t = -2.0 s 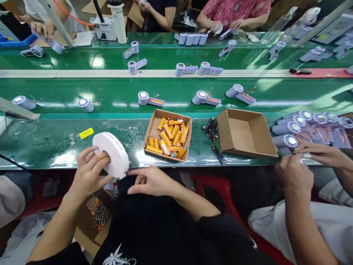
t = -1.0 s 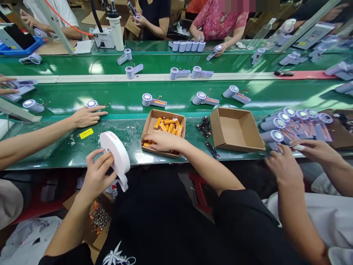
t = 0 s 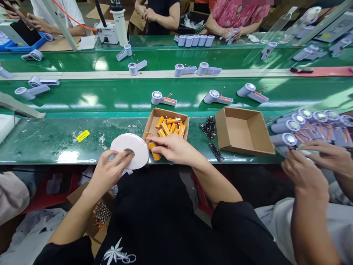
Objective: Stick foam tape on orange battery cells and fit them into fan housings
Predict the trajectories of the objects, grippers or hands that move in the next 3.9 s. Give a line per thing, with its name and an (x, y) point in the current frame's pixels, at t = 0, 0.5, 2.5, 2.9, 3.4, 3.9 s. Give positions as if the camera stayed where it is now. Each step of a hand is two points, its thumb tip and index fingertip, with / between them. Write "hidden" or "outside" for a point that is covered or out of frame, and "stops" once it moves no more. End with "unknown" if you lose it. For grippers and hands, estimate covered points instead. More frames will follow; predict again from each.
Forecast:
white foam tape roll: (130, 152) (140, 166) (118, 149) stops
orange battery cell: (155, 151) (167, 131) (191, 105) (157, 94) (158, 98) hidden
lavender fan housing: (30, 92) (30, 92) (125, 86) (143, 93) (149, 95) (153, 92)
left hand: (121, 162)/(133, 155) (137, 173)/(142, 164) (125, 91)/(128, 94) (146, 94)/(148, 95) (152, 92)/(152, 94) (154, 89)/(155, 90)
right hand: (153, 148)/(143, 139) (170, 127)/(169, 115) (148, 109)/(149, 99) (153, 93)/(151, 88) (155, 99)/(151, 95) (154, 99)/(155, 97)

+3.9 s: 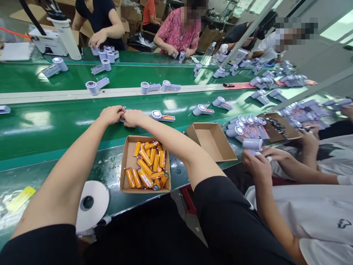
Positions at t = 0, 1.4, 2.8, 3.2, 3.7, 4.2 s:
white foam tape roll: (88, 204) outside (99, 223) (83, 193) stops
orange battery cell: hidden (127, 169) (140, 174) (163, 162) (164, 177) (161, 180)
lavender fan housing: (122, 118) (167, 114) stops
lavender fan housing: (3, 110) (3, 110) (3, 110) (3, 110) (23, 108) (100, 117)
left hand: (123, 112)/(125, 112) (63, 235)/(43, 227) (107, 234)/(118, 223) (82, 211)/(86, 187) (37, 112)/(22, 103) (91, 126)/(95, 125)
right hand: (125, 124)/(126, 121) (123, 179)/(130, 170) (138, 188)/(146, 162) (161, 168)/(167, 149) (161, 180)/(164, 164) (160, 183)/(159, 170)

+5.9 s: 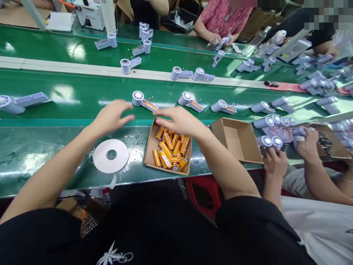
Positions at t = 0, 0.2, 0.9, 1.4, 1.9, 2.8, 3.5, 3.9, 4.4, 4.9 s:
white foam tape roll: (111, 155) (110, 157) (62, 181) (118, 173) (133, 180) (132, 171) (136, 171) (136, 173) (138, 171) (131, 181)
orange battery cell: hidden hidden hidden (161, 154) (173, 184) (166, 169) (170, 173) (170, 174) (170, 173) (290, 144)
left hand: (131, 123)/(133, 115) (102, 174)/(110, 162) (77, 193)/(75, 183) (110, 187)/(122, 178) (121, 193)/(135, 184) (116, 186)/(141, 177) (120, 186)/(143, 177) (122, 186)/(147, 179) (120, 189)/(148, 181) (127, 195)/(138, 188)
right hand: (160, 132)/(153, 130) (162, 188)/(156, 187) (129, 183)/(134, 178) (151, 161)/(153, 155) (168, 179)/(162, 180) (159, 178)/(151, 157) (172, 172)/(157, 155) (167, 185)/(156, 161) (159, 184)/(170, 176) (243, 132)/(229, 128)

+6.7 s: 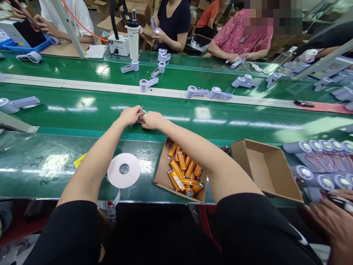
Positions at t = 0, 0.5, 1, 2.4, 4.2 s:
white foam tape roll: (124, 170) (123, 168) (101, 192) (144, 187) (131, 175)
orange battery cell: (165, 121) (200, 131) stops
lavender fan housing: (140, 118) (192, 128) stops
lavender fan housing: (14, 105) (14, 105) (14, 105) (14, 105) (140, 121)
left hand: (140, 114)/(140, 114) (110, 184)/(123, 174) (107, 205)/(113, 204) (131, 200)/(148, 193) (142, 123)/(145, 122)
right hand: (143, 125)/(142, 122) (193, 187)/(184, 187) (134, 258)/(136, 252) (171, 195)/(164, 175) unknown

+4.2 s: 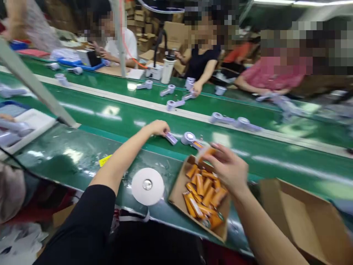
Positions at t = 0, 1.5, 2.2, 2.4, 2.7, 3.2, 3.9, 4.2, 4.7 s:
white foam tape roll: (148, 185) (148, 185) (120, 179) (121, 184) (149, 196) (160, 204) (174, 215) (189, 249) (145, 194)
orange battery cell: hidden hidden hidden (196, 193) (189, 191) (215, 220) (202, 219) (229, 224) (188, 249)
lavender fan housing: (167, 135) (195, 145) stops
left hand: (165, 137)/(168, 137) (162, 169)/(168, 157) (123, 194)/(124, 187) (125, 200)/(125, 190) (139, 207)/(149, 203) (146, 215)/(159, 209) (158, 218)/(173, 220) outside (156, 231)/(159, 214)

